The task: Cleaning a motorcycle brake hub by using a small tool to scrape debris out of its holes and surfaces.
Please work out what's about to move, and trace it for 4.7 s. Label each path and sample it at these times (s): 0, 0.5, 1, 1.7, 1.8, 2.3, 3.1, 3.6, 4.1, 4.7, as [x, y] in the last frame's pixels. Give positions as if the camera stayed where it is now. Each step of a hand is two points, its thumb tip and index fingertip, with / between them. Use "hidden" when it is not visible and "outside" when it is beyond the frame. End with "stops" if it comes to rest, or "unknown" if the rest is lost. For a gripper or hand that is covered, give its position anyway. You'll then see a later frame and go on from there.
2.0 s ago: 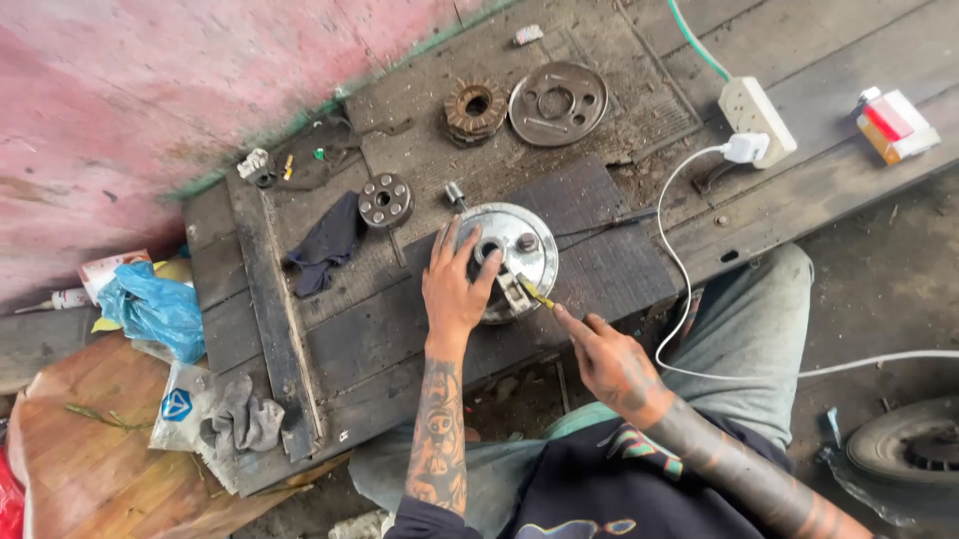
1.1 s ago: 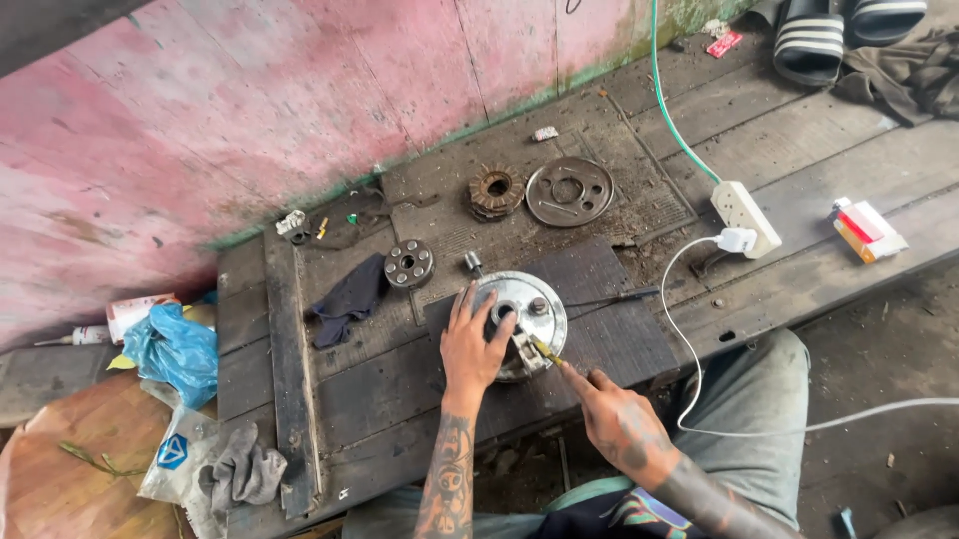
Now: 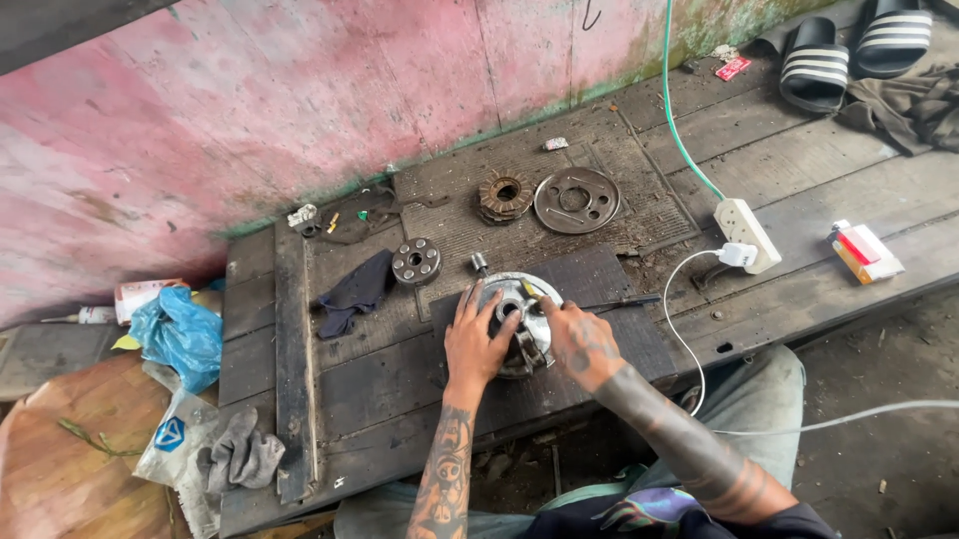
small yellow-handled wire brush: [542, 299] [537, 313] [551, 295] [542, 286] [553, 294] [547, 290] [557, 284] [529, 286] [535, 291] [539, 311]
right hand: [557, 339]/[545, 300] [551, 336]/[540, 316] [571, 303]/[559, 301] [559, 301]/[548, 292] [570, 306]/[557, 297] [558, 303]/[552, 292] [570, 297]/[564, 291] [536, 293]/[530, 285] [551, 317]/[540, 295] [556, 354]/[544, 310]

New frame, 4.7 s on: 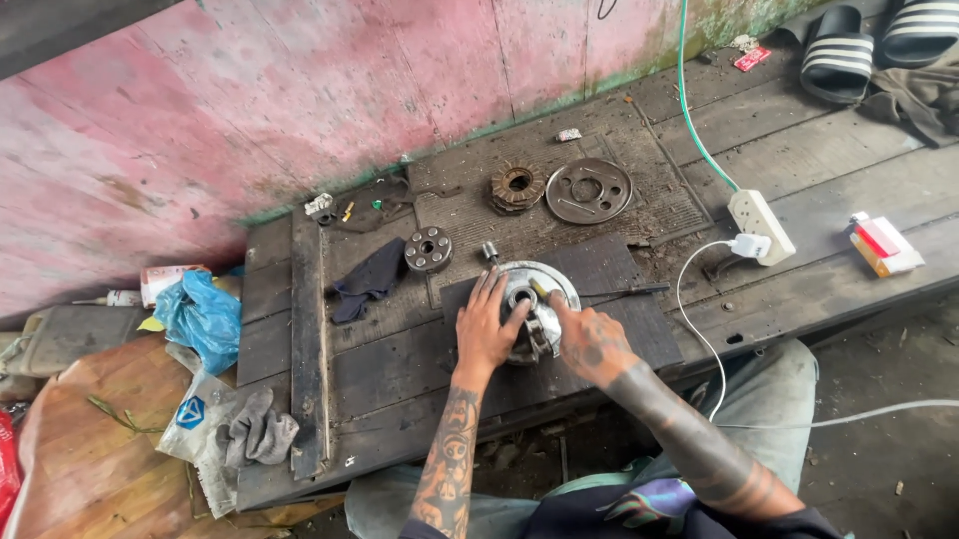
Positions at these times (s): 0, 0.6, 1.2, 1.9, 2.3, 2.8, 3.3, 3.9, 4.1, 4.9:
small yellow-handled wire brush: [548, 296] [550, 306] [551, 305] [555, 304] [583, 321] [563, 274] [553, 267] [546, 297] [544, 291] [586, 229]
right hand: [564, 339]/[553, 296] [576, 334]/[557, 309] [564, 342]/[556, 302] [568, 342]/[559, 298] [603, 342]/[599, 310] [579, 313]/[572, 275] [577, 292]/[560, 263] [575, 331]/[555, 299] [566, 314]/[546, 290] [587, 232]/[594, 219]

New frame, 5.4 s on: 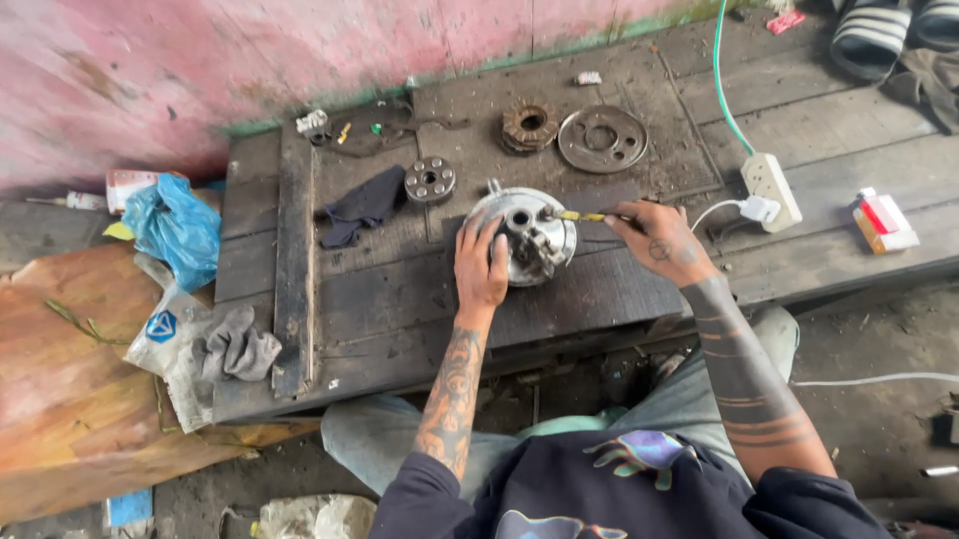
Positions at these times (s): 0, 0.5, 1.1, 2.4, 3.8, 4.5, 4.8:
round silver brake hub plate: [523, 237] [523, 232] [525, 230] [527, 241] [537, 297] stops
small yellow-handled wire brush: [604, 219] [589, 216] [567, 216] [591, 287] [607, 318] [533, 286] [530, 257]
left hand: [501, 235]/[502, 214] [477, 229]/[475, 205] [497, 239]/[481, 206] [488, 251]/[470, 214] [504, 308]/[477, 274] [489, 311]/[455, 280] [491, 316]/[447, 286]
right hand: [611, 220]/[611, 212] [591, 212]/[595, 213] [560, 217]/[580, 212] [602, 309]/[597, 296] [621, 332]/[602, 306] [548, 292]/[534, 281] [541, 270]/[541, 255]

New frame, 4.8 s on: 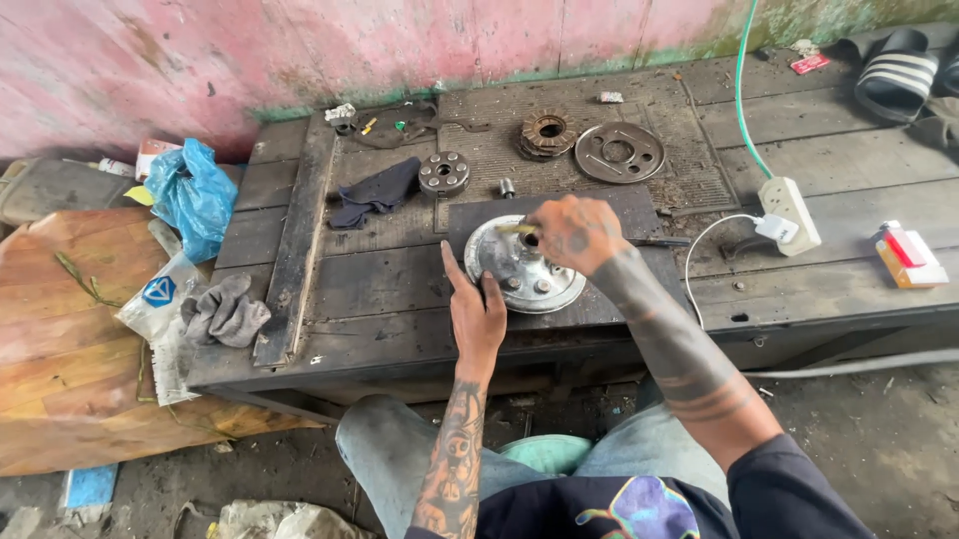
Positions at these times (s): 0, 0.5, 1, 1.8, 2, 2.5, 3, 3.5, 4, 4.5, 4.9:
small yellow-handled wire brush: [527, 229] [500, 226] [496, 250] [505, 209] [526, 184] [505, 218] [533, 187] [520, 190] [504, 214] [529, 202] [513, 225]
left hand: [482, 277]/[442, 242] [485, 277]/[438, 242] [488, 277]/[437, 244] [490, 270]/[435, 240] [499, 269]/[435, 238] [497, 269]/[436, 235] [496, 276]/[440, 242] [503, 277]/[441, 240] stops
right hand: [537, 241]/[539, 229] [508, 219]/[525, 232] [515, 253]/[507, 253] [515, 222]/[514, 198] [519, 197]/[517, 185] [490, 229]/[504, 218] [521, 196]/[529, 180] [510, 202]/[515, 190] [483, 226]/[501, 216] [510, 207]/[523, 199] [494, 241]/[498, 227]

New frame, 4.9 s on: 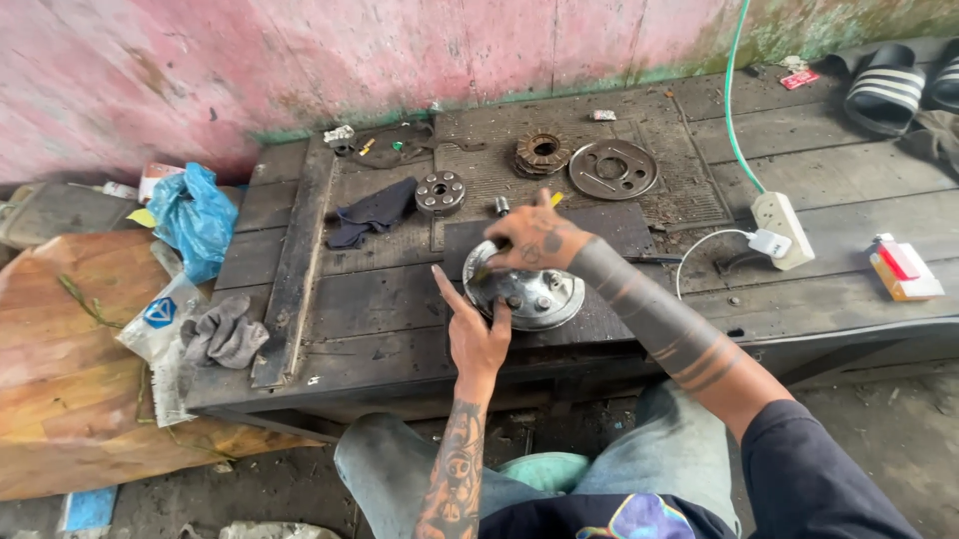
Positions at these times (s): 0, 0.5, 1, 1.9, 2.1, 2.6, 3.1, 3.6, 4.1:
small yellow-handled wire brush: [506, 249] [516, 248] [556, 265] [622, 295] [638, 302] [634, 300] [635, 271] [658, 243] [655, 247]
right hand: [488, 266]/[492, 251] [500, 252]/[512, 243] [547, 272]/[557, 266] [613, 296]/[624, 292] [631, 304]/[639, 296] [616, 298]/[626, 303] [614, 283]/[620, 278] [643, 251]/[652, 245] [638, 246]/[650, 248]

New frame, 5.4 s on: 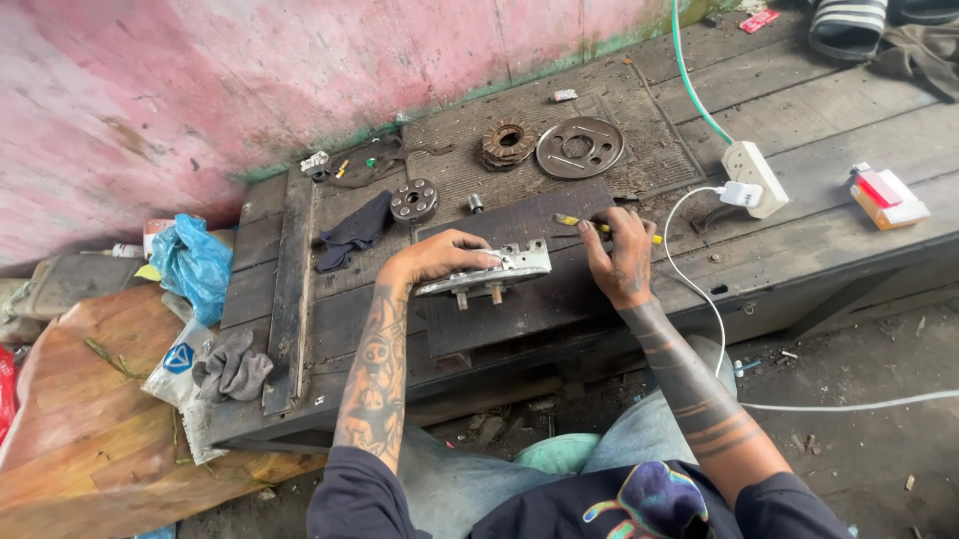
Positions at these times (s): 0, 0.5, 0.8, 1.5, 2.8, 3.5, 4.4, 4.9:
round silver brake hub plate: [487, 271] [503, 266] [528, 260] [506, 267] [492, 303] [485, 294] [481, 301] [466, 309]
small yellow-handled wire brush: [599, 228] [567, 284] [587, 260] [628, 263] [569, 313] [551, 305] [523, 287] [510, 294]
left hand: [491, 262]/[491, 262] [532, 264]/[533, 250] [543, 197]/[530, 199] [478, 201]/[499, 213] [442, 242]/[445, 279] [427, 243]/[436, 271] [420, 248]/[426, 283] [389, 268]/[410, 300]
right hand: [579, 222]/[591, 224] [538, 291]/[558, 286] [562, 266]/[567, 274] [624, 273]/[622, 217] [591, 352]/[563, 309] [575, 346]/[556, 313] [562, 327]/[528, 282] [554, 334]/[516, 294]

